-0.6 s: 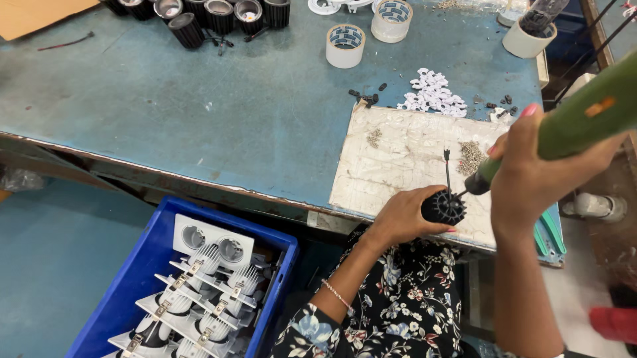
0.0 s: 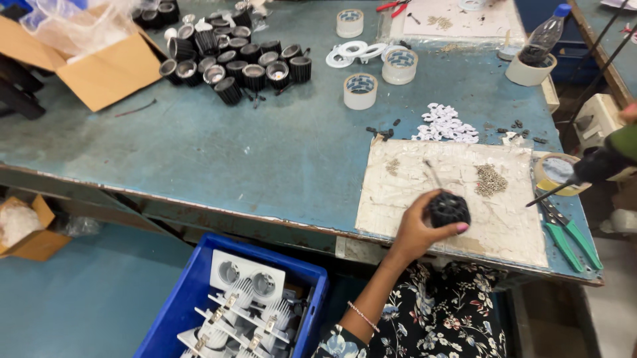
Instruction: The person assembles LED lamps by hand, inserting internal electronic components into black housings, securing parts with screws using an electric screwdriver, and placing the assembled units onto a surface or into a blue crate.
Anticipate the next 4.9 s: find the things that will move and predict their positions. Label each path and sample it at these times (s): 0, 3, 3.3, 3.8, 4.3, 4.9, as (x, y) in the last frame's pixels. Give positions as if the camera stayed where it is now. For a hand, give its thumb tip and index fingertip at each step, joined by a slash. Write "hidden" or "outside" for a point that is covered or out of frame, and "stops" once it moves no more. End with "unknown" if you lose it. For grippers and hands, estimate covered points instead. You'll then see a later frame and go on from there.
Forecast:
green electric screwdriver: (615, 154) hidden (586, 44) stops
black lamp housing with wired LED chip: hidden hidden (441, 239) (429, 249) (457, 262) (474, 265)
right hand: (587, 124)/(636, 91) (460, 235)/(452, 217) (462, 265)/(448, 245) (447, 266)/(446, 238) (475, 291)/(471, 270) (478, 289)/(474, 278)

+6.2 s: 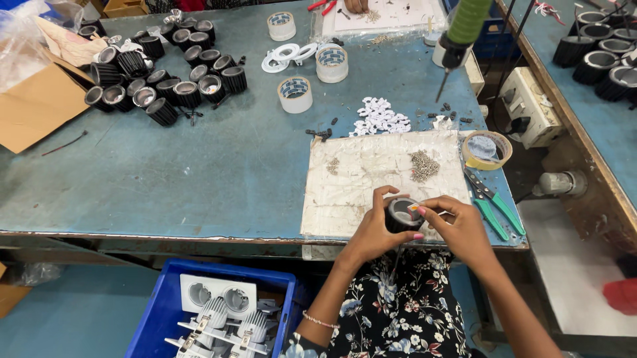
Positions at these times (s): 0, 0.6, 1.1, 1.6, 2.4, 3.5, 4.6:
left hand: (420, 235)/(398, 195) (408, 221)/(407, 218) (404, 224)/(411, 223) (402, 217)/(406, 216) (404, 210)/(408, 207) stops
right hand: (421, 213)/(418, 208) (419, 223)/(417, 210) (421, 232)/(416, 223) (398, 239)/(410, 199) (445, 193)/(443, 187) (490, 141)/(488, 137) (502, 144)/(500, 139)

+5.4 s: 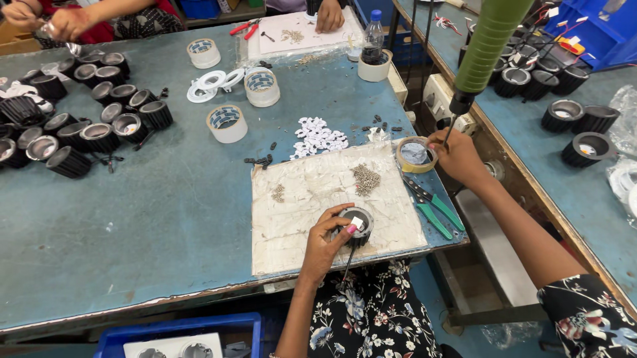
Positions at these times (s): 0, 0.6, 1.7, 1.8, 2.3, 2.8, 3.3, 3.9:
thin paste applicator strip: (424, 151) (426, 154) (434, 155) (435, 150) (432, 149) (429, 156) (416, 155) (374, 214)
right hand: (432, 146)/(429, 141) (434, 150)/(429, 149) (447, 146)/(440, 143) (447, 142)/(442, 139) (441, 144)/(437, 139) (439, 149)/(432, 148) (429, 153)/(424, 152) (390, 213)/(384, 205)

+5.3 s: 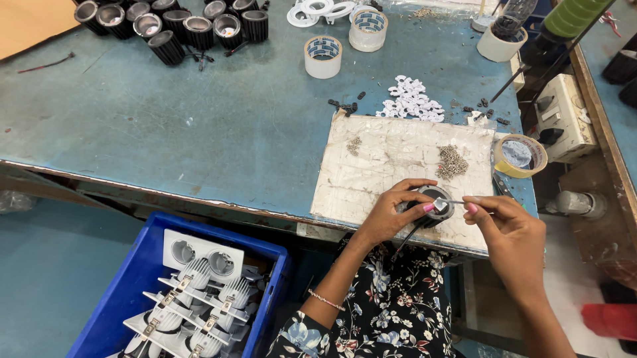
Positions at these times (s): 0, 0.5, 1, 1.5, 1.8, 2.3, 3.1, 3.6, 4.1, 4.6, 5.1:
right hand: (471, 209)/(469, 200) (466, 221)/(467, 212) (459, 237)/(459, 226) (464, 224)/(464, 213) (464, 222)/(464, 212) (466, 216)/(466, 207) (465, 223)/(464, 214) (470, 221)/(472, 214) (471, 232)/(471, 224) (471, 227)/(471, 221) (466, 230)/(465, 218)

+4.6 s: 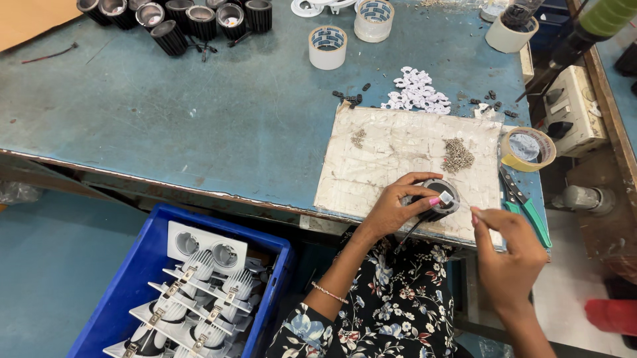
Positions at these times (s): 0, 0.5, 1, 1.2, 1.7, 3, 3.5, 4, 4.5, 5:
black lamp housing with wired LED chip: (437, 200) (438, 199) (437, 198) (438, 198) (439, 199) (429, 222) stops
thin paste applicator strip: (461, 204) (458, 203) (465, 196) (467, 193) (551, 144) hidden hidden hidden hidden hidden
left hand: (435, 203)/(440, 199) (435, 203)/(441, 198) (436, 201)/(441, 196) (436, 202)/(441, 197) (437, 202)/(442, 197) (433, 249)/(423, 214) (432, 246)/(423, 219) stops
right hand: (477, 219)/(477, 214) (472, 222)/(472, 211) (479, 208)/(479, 197) (481, 204)/(480, 194) (566, 155)/(561, 152) (440, 228)/(440, 225) (438, 220)/(441, 219) (430, 225)/(435, 216) (439, 223)/(442, 221) (436, 224)/(439, 217)

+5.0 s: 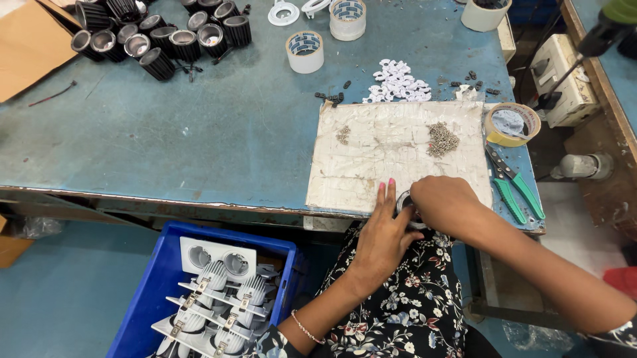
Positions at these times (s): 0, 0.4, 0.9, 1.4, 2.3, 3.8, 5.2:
black lamp housing with wired LED chip: (412, 211) (420, 218) (442, 251) (439, 253) (414, 199) (419, 216) (423, 212)
left hand: (419, 236)/(412, 208) (419, 240)/(414, 215) (435, 272)/(434, 243) (436, 275)/(436, 243) (405, 220)/(401, 198) (411, 237)/(414, 211) (415, 235)/(410, 208)
right hand: (424, 212)/(427, 205) (442, 239)/(440, 229) (449, 265)/(453, 243) (443, 272)/(439, 247) (464, 235)/(463, 219) (450, 240)/(437, 220) (449, 234)/(437, 215)

